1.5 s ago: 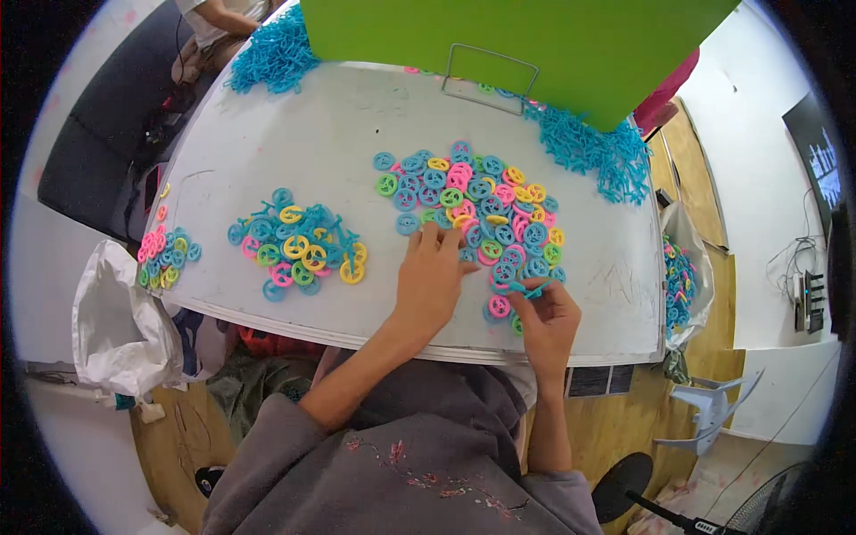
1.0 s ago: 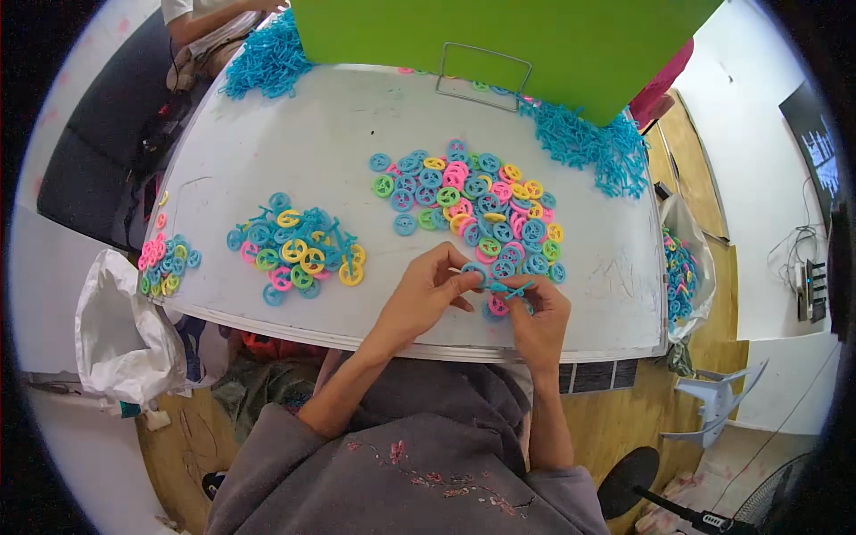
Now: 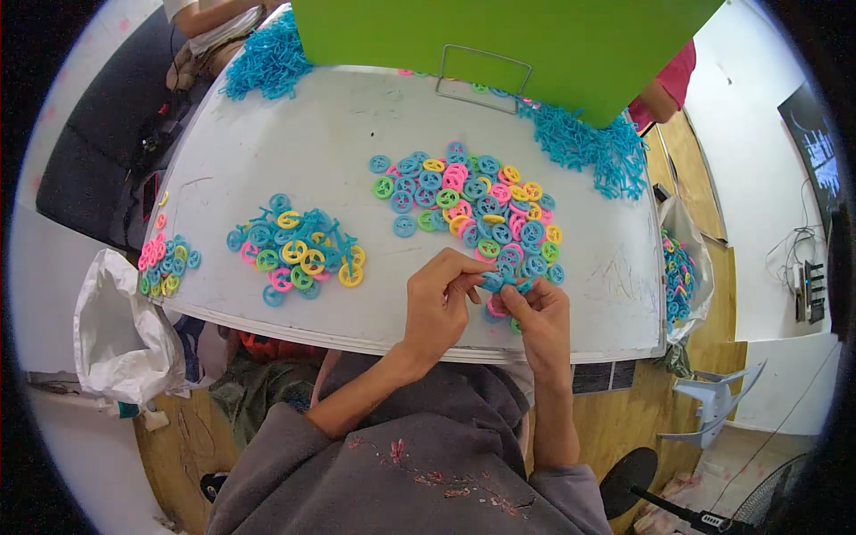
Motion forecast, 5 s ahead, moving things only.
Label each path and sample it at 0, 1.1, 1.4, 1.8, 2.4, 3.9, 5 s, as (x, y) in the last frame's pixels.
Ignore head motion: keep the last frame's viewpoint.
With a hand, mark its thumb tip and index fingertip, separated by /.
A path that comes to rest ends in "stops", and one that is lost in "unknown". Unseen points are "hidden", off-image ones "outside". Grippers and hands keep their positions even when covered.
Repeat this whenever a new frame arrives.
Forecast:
teal toy bicycle frame: (512, 285) (526, 270) (534, 287) (518, 282) (508, 296) (504, 272) (476, 274)
blue toy wheel: (404, 226) (404, 226) (407, 223) (470, 269) (476, 280) (479, 272) (458, 268)
left hand: (469, 275)/(488, 266) (480, 291)/(491, 268) (410, 235)/(402, 214) (470, 272)/(468, 257) (476, 279)/(470, 270) (472, 263)/(481, 256) (449, 255)/(454, 251)
right hand: (502, 287)/(507, 296) (522, 271)/(529, 250) (520, 272)/(513, 272) (499, 281)/(508, 273) (488, 296)/(497, 290) (492, 276)/(496, 265) (477, 278)/(482, 262)

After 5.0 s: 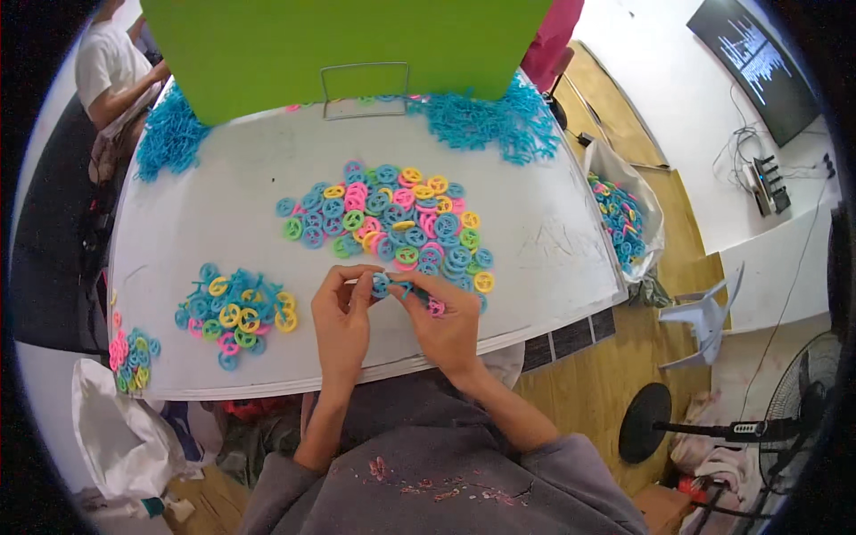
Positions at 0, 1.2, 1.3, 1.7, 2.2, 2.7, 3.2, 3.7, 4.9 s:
teal toy bicycle frame: (400, 285) (208, 293) (206, 291) hidden hidden hidden hidden hidden hidden
blue toy wheel: (380, 285) (201, 300) (198, 298) hidden hidden hidden hidden hidden hidden
teal toy bicycle frame: hidden hidden hidden (521, 160) (455, 269) (434, 296) (468, 267) (450, 267) (429, 272)
left hand: (368, 275)/(373, 269) (221, 295)/(211, 279) (211, 294)/(201, 279) (221, 301)/(204, 284) (417, 277)/(429, 254) (408, 308)/(414, 267) (393, 252)/(387, 240) (412, 270)/(403, 261) (393, 272)/(392, 265)
right hand: (402, 288)/(402, 272) (502, 192)/(507, 179) (521, 177)/(528, 166) (520, 166)/(525, 158) (466, 270)/(459, 272) (425, 316)/(430, 281) (457, 272)/(455, 265) (441, 271)/(441, 260) (418, 281)/(419, 269)

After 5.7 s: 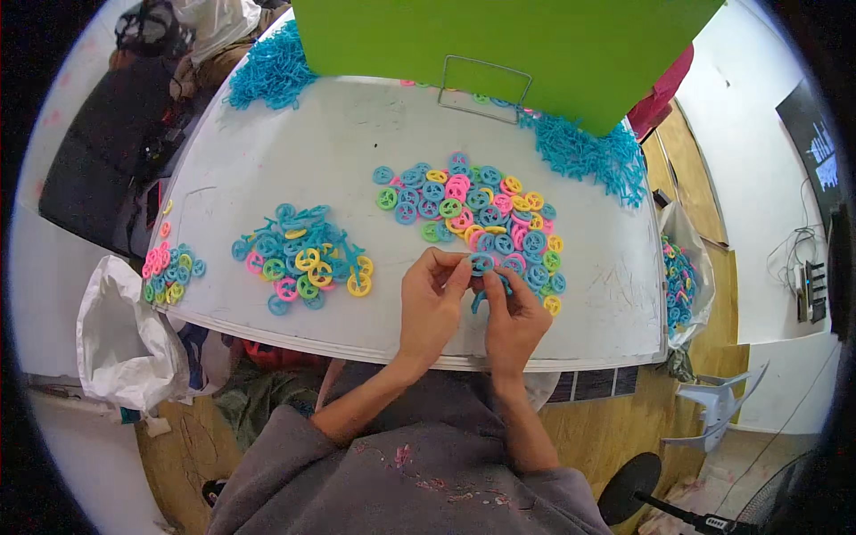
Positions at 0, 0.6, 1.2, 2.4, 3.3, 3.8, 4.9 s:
teal toy bicycle frame: (490, 284) (498, 292) (488, 316) (504, 289) (507, 280) (509, 271) (477, 265)
blue toy wheel: (480, 265) (483, 286) hidden (527, 306) hidden hidden hidden
blue toy wheel: hidden hidden hidden (466, 268) (483, 277) (481, 268) (448, 261)
left hand: (466, 263)/(468, 265) (460, 282)/(468, 274) (482, 295)/(486, 279) (461, 268)/(467, 257) (466, 272)/(481, 260) (465, 264)/(476, 262) (448, 263)/(454, 251)
right hand: (489, 277)/(492, 268) (487, 294)/(496, 280) (493, 319)/(493, 288) (496, 293)/(501, 273) (502, 288)/(504, 278) (499, 279)/(496, 280) (486, 288)/(493, 274)

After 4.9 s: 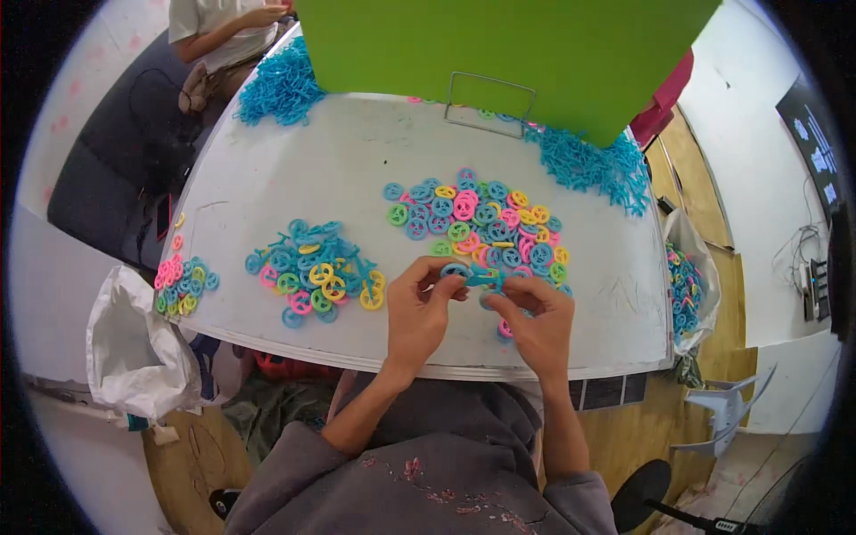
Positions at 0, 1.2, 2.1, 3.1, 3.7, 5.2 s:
teal toy bicycle frame: hidden (573, 199) (516, 280) (557, 299) (527, 309) (525, 300)
pink toy wheel: (506, 329) (506, 329) (506, 329) (497, 304) (492, 303) (495, 291)
left hand: (455, 276)/(460, 264) (423, 262)/(415, 235) (496, 282)/(508, 267) (501, 311)/(494, 295) (494, 296)/(492, 297) (476, 293)/(485, 285)
right hand: (492, 300)/(499, 287) (586, 183)/(579, 186) (522, 292)/(536, 261) (543, 307)/(548, 293) (519, 315)/(520, 300) (511, 296)/(507, 300)

